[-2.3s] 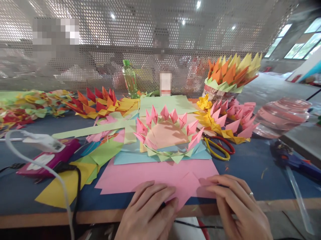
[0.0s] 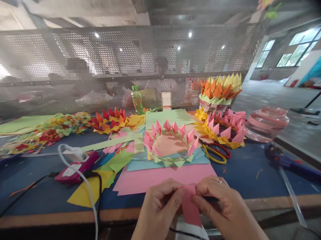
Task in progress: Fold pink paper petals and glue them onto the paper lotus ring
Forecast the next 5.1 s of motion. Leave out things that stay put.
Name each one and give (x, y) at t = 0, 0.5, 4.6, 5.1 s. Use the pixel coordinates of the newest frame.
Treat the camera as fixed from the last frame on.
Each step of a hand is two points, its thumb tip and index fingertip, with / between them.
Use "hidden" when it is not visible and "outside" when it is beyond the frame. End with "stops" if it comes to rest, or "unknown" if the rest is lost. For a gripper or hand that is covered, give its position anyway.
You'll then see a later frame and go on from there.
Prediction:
small pink folding paper: (191, 203) (192, 204) (188, 212) (170, 200)
left hand: (188, 188)/(192, 202) (184, 186)/(185, 203) (186, 213)/(180, 225) (164, 198)/(163, 201)

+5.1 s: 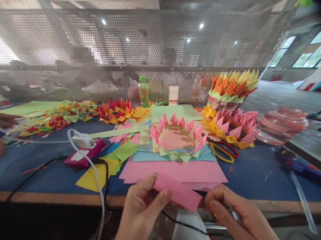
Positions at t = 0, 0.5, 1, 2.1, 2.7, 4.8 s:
small pink folding paper: (178, 193) (190, 200) (188, 179) (192, 179) (189, 179) (192, 179)
left hand: (171, 190)/(170, 193) (161, 181)/(162, 201) (172, 186)/(174, 182) (180, 194)/(187, 190) (179, 191)/(187, 190) unknown
right hand: (207, 203)/(204, 209) (205, 202)/(206, 214) (205, 180)/(201, 180) (204, 186)/(194, 187) (198, 185)/(191, 183) (197, 185)/(202, 192)

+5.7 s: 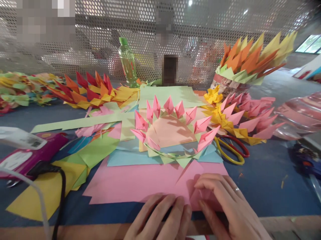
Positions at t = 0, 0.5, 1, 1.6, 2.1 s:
small pink folding paper: (191, 187) (195, 189) (198, 190) (187, 205) (191, 200)
right hand: (207, 196)/(198, 191) (227, 195)/(212, 185) (224, 186)/(208, 185) (211, 220)/(198, 217) (218, 224)/(205, 219)

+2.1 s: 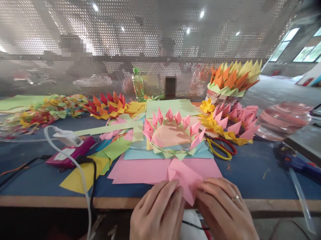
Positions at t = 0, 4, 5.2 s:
small pink folding paper: (185, 180) (183, 179) (191, 183)

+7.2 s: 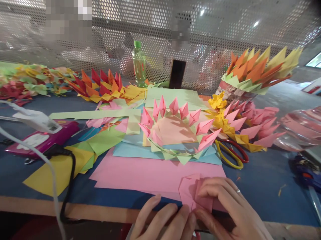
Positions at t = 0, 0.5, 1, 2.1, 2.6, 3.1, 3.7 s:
small pink folding paper: (194, 193) (194, 195) (199, 194) (197, 210) (189, 187) (186, 190) (188, 191)
left hand: (190, 225)/(193, 216) (189, 230)/(191, 220) (191, 229)/(194, 224) (193, 238)/(204, 226) (184, 213)/(199, 204) (173, 218)/(191, 221) (181, 208)/(191, 214)
right hand: (200, 203)/(202, 200) (210, 204)/(205, 201) (218, 182)/(210, 168) (225, 219)/(208, 208) (211, 206)/(201, 198) (217, 206)/(201, 191) (219, 220)/(199, 212)

